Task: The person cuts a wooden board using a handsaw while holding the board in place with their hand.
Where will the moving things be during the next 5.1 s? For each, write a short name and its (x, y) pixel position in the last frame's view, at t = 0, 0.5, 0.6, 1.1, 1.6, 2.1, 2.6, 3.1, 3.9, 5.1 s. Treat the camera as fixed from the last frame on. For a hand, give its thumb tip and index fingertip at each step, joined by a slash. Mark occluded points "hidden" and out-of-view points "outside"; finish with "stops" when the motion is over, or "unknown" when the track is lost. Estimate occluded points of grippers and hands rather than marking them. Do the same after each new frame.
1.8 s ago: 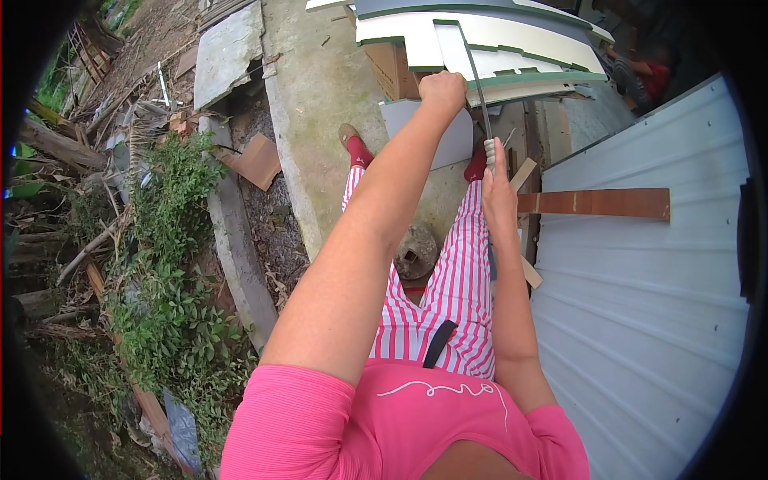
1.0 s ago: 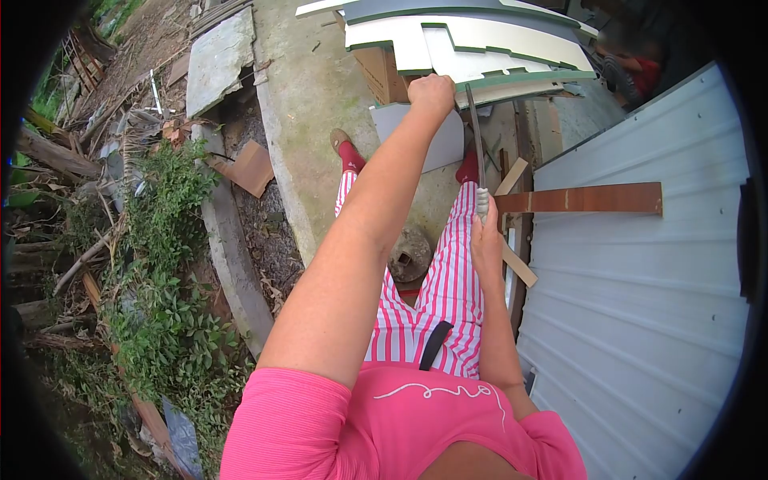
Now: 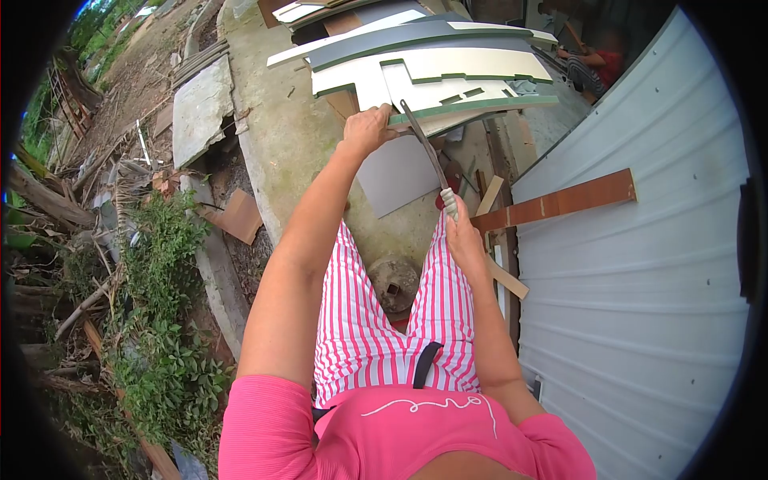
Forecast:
handsaw with grey ribbed handle: (434, 162) (447, 161) (448, 162) (449, 165) (451, 163) (452, 141) (448, 141) (436, 110) (441, 126) (429, 97)
left hand: (396, 135)/(386, 118) (399, 133)/(403, 112) (397, 136)/(403, 114) (396, 143)/(401, 116) (409, 121)/(411, 107) (422, 111)/(423, 102) stops
right hand: (449, 218)/(458, 194) (456, 221)/(464, 200) (458, 223)/(465, 202) (456, 226)/(465, 204) (455, 224)/(468, 197) (460, 200)/(469, 169) (457, 200)/(464, 169) (451, 162)/(454, 131) (450, 183)/(456, 151) (442, 140)/(444, 108)

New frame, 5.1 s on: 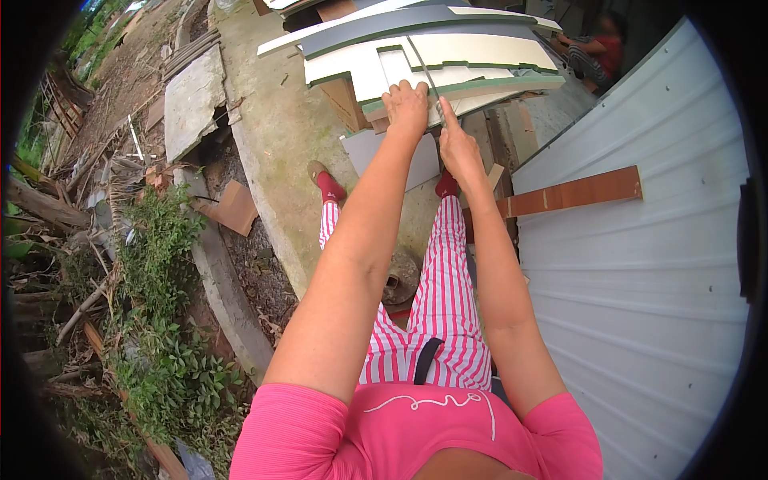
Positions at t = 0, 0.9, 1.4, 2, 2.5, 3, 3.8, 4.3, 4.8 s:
handsaw with grey ribbed handle: (432, 86) (444, 115) (431, 84) (449, 132) (429, 79) (450, 143) (428, 80) (445, 123) (448, 128)
right hand: (445, 132)/(447, 98) (459, 176)/(462, 142) (444, 128)/(445, 96) (463, 193)/(469, 157) (443, 120)/(442, 88) (460, 206)/(466, 171) (443, 124)/(444, 91) (457, 185)/(462, 150) (461, 186)/(466, 151)

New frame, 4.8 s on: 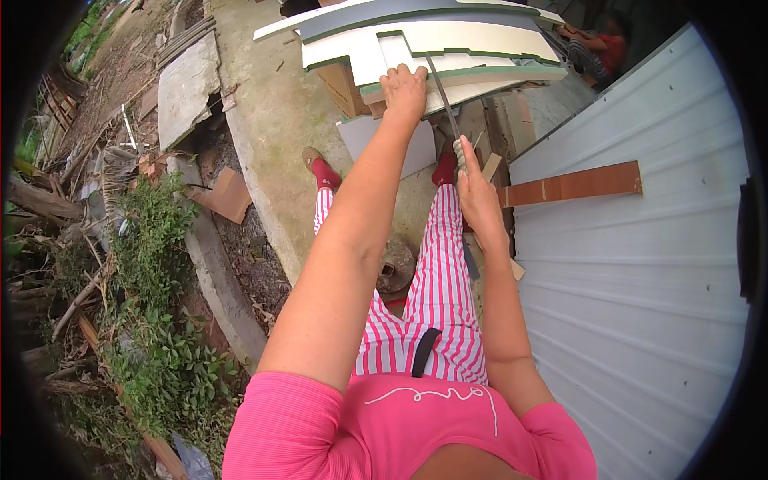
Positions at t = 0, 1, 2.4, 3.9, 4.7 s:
right hand: (461, 173)/(467, 138) (462, 194)/(469, 158) (460, 170)/(465, 135) (457, 176)/(466, 141) (456, 167)/(463, 132)

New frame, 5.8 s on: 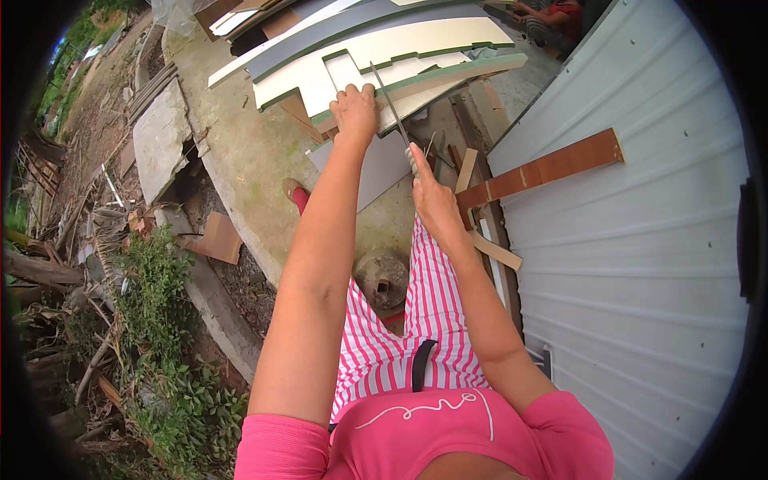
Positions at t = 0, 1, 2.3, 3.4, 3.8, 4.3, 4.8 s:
handsaw with grey ribbed handle: (397, 119) (396, 120) (397, 117) (394, 114) (387, 100) (404, 135) (394, 113)
right hand: (418, 184)/(420, 146) (416, 184)/(419, 145) (417, 182)/(420, 144) (416, 178)/(417, 140) (411, 159)/(411, 122) (427, 198)/(427, 160) (416, 172)/(416, 135)

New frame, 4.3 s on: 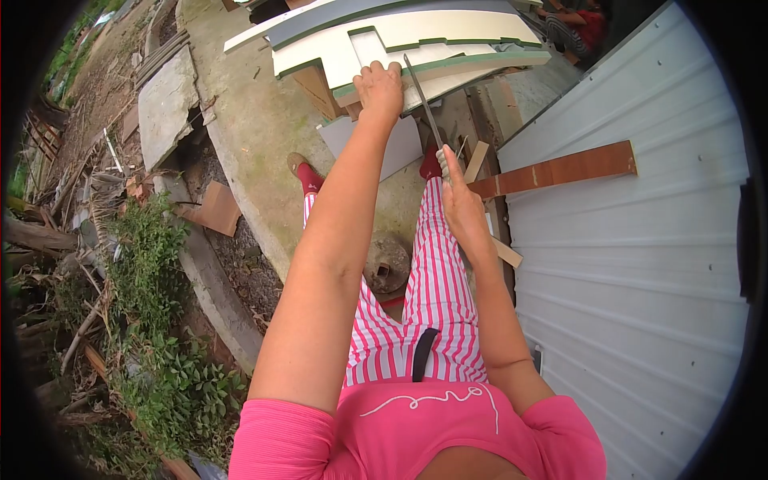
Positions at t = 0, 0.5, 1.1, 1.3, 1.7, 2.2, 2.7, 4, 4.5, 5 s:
handsaw with grey ribbed handle: (431, 118) (422, 94) (435, 129) (453, 105) (481, 127) (481, 135) (470, 173) (465, 128) (445, 101) (444, 99)
left hand: (393, 81)/(393, 74) (393, 82)/(394, 73) (394, 83)/(395, 74) (401, 87)/(393, 75) (417, 91)/(410, 69) (416, 78)/(415, 64) (403, 79)/(404, 70) (399, 72)/(400, 69) stops
right hand: (447, 184)/(451, 146) (438, 156)/(442, 119) (445, 198)/(452, 161) (461, 180)/(474, 142) (484, 195)/(493, 170) (492, 198)/(500, 170) (474, 238)/(484, 212) (473, 200)/(486, 167) (463, 164)/(467, 131) (463, 162)/(466, 129)

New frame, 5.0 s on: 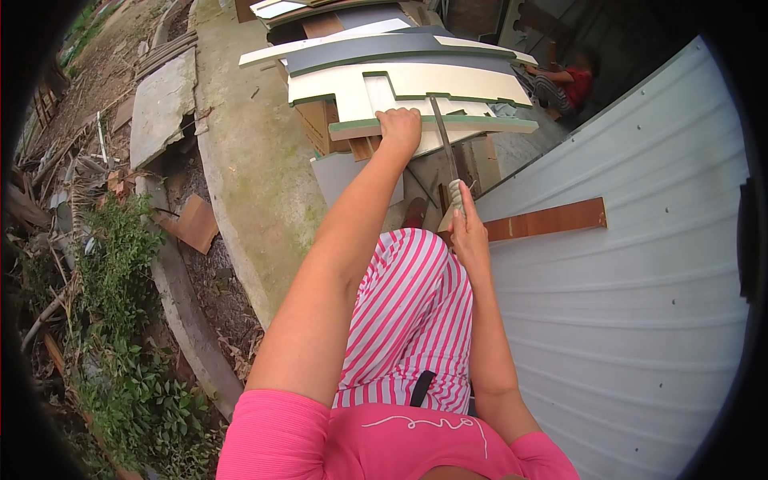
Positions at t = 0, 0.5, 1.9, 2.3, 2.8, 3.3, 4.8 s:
handsaw with grey ribbed handle: (449, 154) (449, 149) (448, 150) (449, 151) (450, 151) (450, 150) (442, 128)
left hand: (407, 122)/(407, 117) (415, 121)/(415, 119) (501, 469)/(528, 470) (501, 464)/(530, 461) (511, 451)/(535, 451) (541, 278)/(557, 268) (419, 129)/(411, 117)
right hand: (459, 212)/(464, 183) (460, 207)/(466, 179) (455, 207)/(463, 178) (454, 208)/(463, 180) (455, 209)/(464, 181) (456, 210)/(466, 181) (449, 182)/(455, 152)

